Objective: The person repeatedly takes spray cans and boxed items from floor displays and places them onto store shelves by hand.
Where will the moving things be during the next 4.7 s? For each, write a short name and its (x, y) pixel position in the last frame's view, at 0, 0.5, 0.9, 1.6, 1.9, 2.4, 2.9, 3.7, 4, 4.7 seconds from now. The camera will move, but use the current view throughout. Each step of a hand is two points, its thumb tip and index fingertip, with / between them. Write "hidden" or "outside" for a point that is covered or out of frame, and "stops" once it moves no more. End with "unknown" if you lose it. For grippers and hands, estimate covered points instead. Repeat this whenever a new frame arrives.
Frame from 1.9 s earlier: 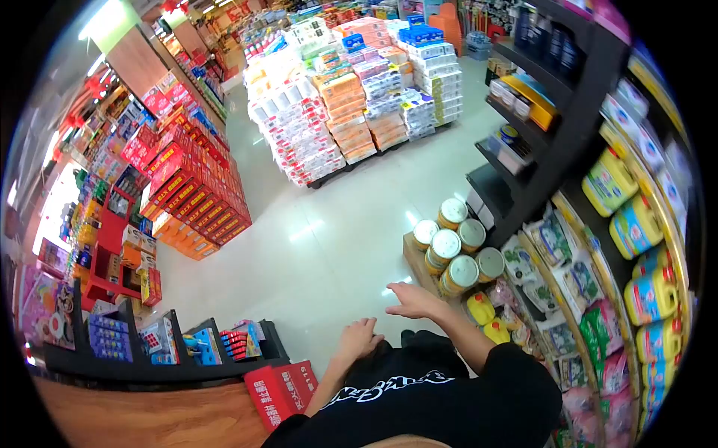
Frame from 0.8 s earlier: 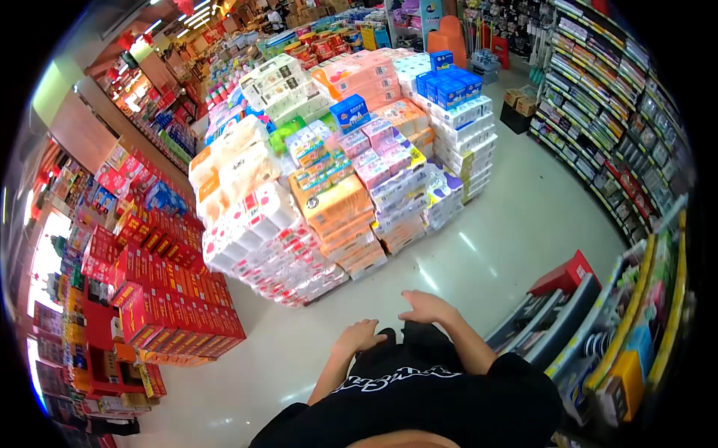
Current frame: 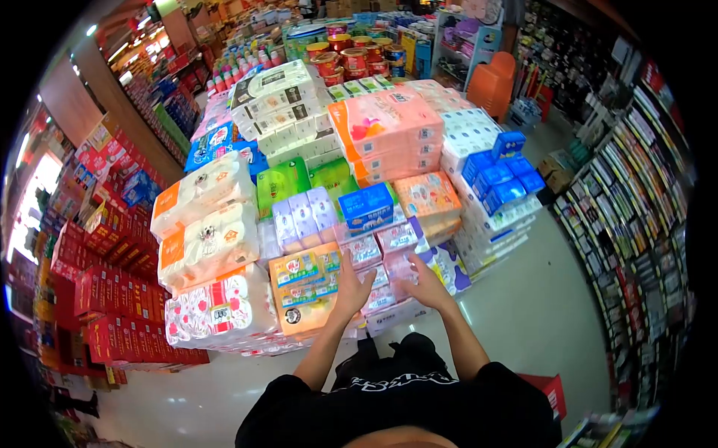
blue mosquito repellent box: (367, 208) (367, 210) (320, 317) outside outside hidden hidden hidden hidden hidden
left hand: (374, 273)/(347, 250) (373, 236)/(345, 224) (341, 338)/(311, 355) outside outside unknown
right hand: (398, 285)/(411, 255) (385, 229)/(387, 207) (345, 320)/(344, 293) outside outside unknown

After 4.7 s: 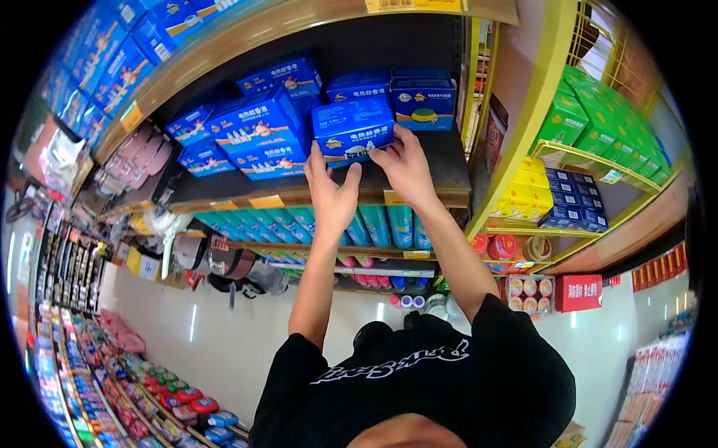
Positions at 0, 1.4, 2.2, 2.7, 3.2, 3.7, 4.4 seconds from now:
blue mosquito repellent box: (353, 130) (369, 130) stops
left hand: (356, 166)/(314, 143) outside/(590, 422) unknown
right hand: (371, 150)/(388, 125) outside/(584, 435) unknown

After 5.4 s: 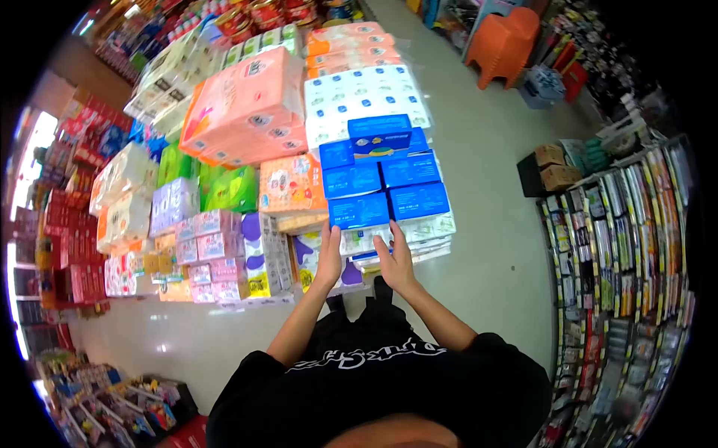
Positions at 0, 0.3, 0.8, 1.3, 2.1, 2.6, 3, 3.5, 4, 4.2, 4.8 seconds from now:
blue mosquito repellent box: (359, 212) (326, 236) (202, 379) (172, 427) outside outside outside outside outside outside outside
left hand: (337, 228)/(334, 216) (302, 264)/(291, 244) (203, 398)/(190, 391) (177, 438)/(173, 440) outside outside outside outside outside unknown
right hand: (378, 239)/(392, 224) (356, 251)/(358, 235) (196, 383)/(186, 373) (163, 424)/(156, 420) outside outside outside outside outside outside outside

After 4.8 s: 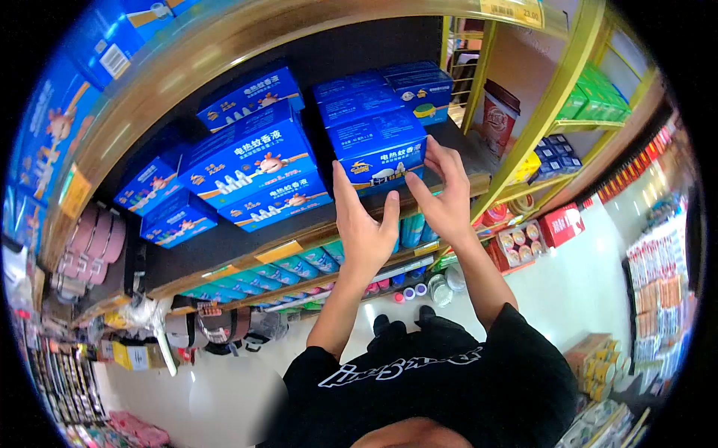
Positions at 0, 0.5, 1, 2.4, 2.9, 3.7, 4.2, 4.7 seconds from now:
left hand: (394, 195)/(338, 164) (485, 231)/(449, 200) (587, 311)/(588, 287) (669, 296)/(670, 297) (677, 306)/(676, 309) unknown
right hand: (411, 175)/(429, 136) (499, 232)/(508, 196) (604, 314)/(607, 302) (676, 286)/(675, 285) (682, 298)/(681, 300) unknown

